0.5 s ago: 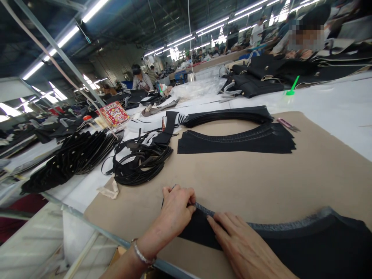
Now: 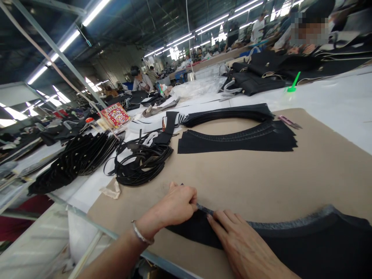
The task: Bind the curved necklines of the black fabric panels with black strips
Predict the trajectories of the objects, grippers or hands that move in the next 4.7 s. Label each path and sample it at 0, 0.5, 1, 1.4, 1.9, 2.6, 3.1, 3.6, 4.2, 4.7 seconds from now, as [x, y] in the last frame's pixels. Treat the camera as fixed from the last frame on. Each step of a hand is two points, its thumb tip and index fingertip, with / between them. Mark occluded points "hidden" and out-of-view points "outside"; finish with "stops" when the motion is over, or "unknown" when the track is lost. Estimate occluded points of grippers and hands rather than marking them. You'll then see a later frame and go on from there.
black curved fabric panel: [267, 248] [268, 247] [261, 244] [257, 242] [245, 239] [244, 238] [243, 237] [243, 237] [239, 235] [236, 234]
black binding strip: [259, 233] [260, 233] [256, 232] [250, 231] [241, 229] [241, 230] [239, 228] [239, 229] [236, 226] [234, 226]
left hand: [194, 205]/[193, 209] [187, 200]/[188, 203] [189, 199]/[187, 200] [188, 199]/[186, 196] [178, 192]/[181, 190] [179, 192]/[180, 189] [173, 192]/[181, 192] [172, 195]/[182, 193] [176, 192]/[181, 193] [175, 189]/[183, 195]
right hand: [228, 238]/[208, 218] [228, 239]/[209, 218] [232, 240]/[210, 218] [210, 229]/[193, 208] [208, 227]/[193, 206] [208, 226]/[193, 205] [206, 225]/[192, 206] [202, 218]/[191, 204] [188, 200]/[185, 195] [192, 200]/[185, 200]

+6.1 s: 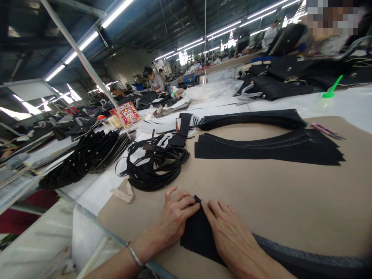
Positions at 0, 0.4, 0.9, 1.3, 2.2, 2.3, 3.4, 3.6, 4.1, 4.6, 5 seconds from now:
black curved fabric panel: [274, 263] [272, 263] [268, 260] [277, 265] outside outside outside outside outside outside outside
black binding strip: [271, 253] [270, 252] [266, 250] [277, 255] [307, 266] [307, 266] [326, 272] [335, 275] hidden hidden hidden
left hand: [188, 210]/[204, 207] [185, 211]/[203, 205] [184, 214]/[200, 208] [183, 217]/[201, 209] [213, 216]/[225, 221] [212, 218]/[226, 223] [222, 239]/[240, 232] [223, 242]/[241, 232] [226, 247]/[251, 239] [249, 266]/[275, 254] [230, 256]/[253, 241]
right hand: [218, 220]/[202, 204] [214, 218]/[200, 202] [210, 219]/[198, 198] [213, 220]/[196, 194] [234, 232]/[227, 228] [234, 231]/[227, 230] [251, 240]/[241, 246] [258, 245]/[253, 254] [291, 263]/[283, 274] [293, 273]/[282, 276] [267, 261]/[255, 257]

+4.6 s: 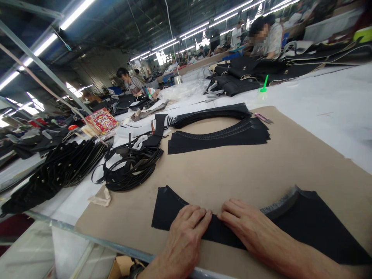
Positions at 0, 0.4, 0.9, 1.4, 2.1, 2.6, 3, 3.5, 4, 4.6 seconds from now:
black curved fabric panel: [235, 235] [229, 240] [232, 244] [232, 243] [230, 248] [235, 251] [233, 251] [234, 251] [232, 250] [231, 249]
left hand: [198, 227]/[214, 214] [185, 224]/[202, 209] [197, 231]/[214, 217] [204, 236]/[222, 221] [206, 235]/[225, 228] [225, 246]/[238, 232] [224, 248]/[242, 232] [243, 252]/[259, 237] [248, 256]/[267, 237] [255, 255]/[277, 239]
right hand: [226, 223]/[219, 227] [213, 221]/[204, 221] [228, 226]/[221, 230] [241, 230]/[236, 237] [248, 236]/[254, 249] [251, 238]/[251, 248] [262, 240]/[263, 252] [272, 241]/[276, 253] [291, 244]/[291, 256] [308, 247]/[300, 253]

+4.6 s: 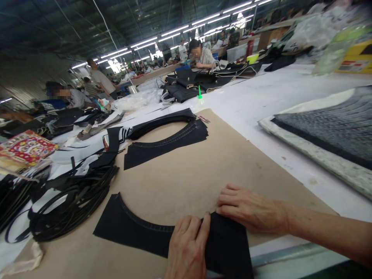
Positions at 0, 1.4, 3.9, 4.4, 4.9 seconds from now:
black curved fabric panel: [177, 243] [173, 244] [163, 145] [185, 139] [185, 139]
left hand: [197, 238]/[210, 215] [208, 231]/[221, 209] [124, 152]/[119, 150] unknown
right hand: [224, 212]/[223, 220] [239, 216]/[223, 216] [201, 116]/[197, 115] [250, 151]/[238, 151] outside

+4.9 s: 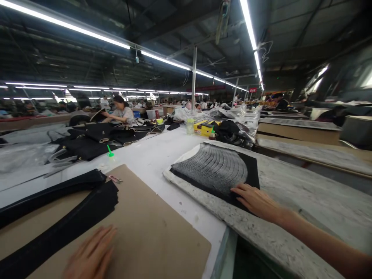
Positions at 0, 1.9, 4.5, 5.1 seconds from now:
black curved fabric panel: [251, 178] [283, 176] hidden hidden
left hand: [123, 243]/[131, 226] [238, 203]/[227, 191] unknown
right hand: [239, 196]/[232, 193] [270, 160]/[266, 161] unknown

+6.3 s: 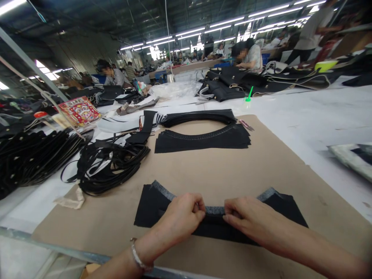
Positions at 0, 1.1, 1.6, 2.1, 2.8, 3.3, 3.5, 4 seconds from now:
left hand: [200, 214]/[205, 217] [197, 209]/[202, 212] [198, 208]/[201, 211] [198, 208]/[202, 212] [203, 218]/[217, 216] [203, 229]/[225, 215] [206, 228]/[227, 214] [217, 230]/[230, 218]
right hand: [228, 214]/[234, 226] [224, 209]/[227, 218] [223, 209]/[227, 218] [224, 208]/[228, 216] [224, 211]/[228, 206] [250, 208]/[256, 214] [249, 208]/[254, 214] [251, 207]/[260, 206]

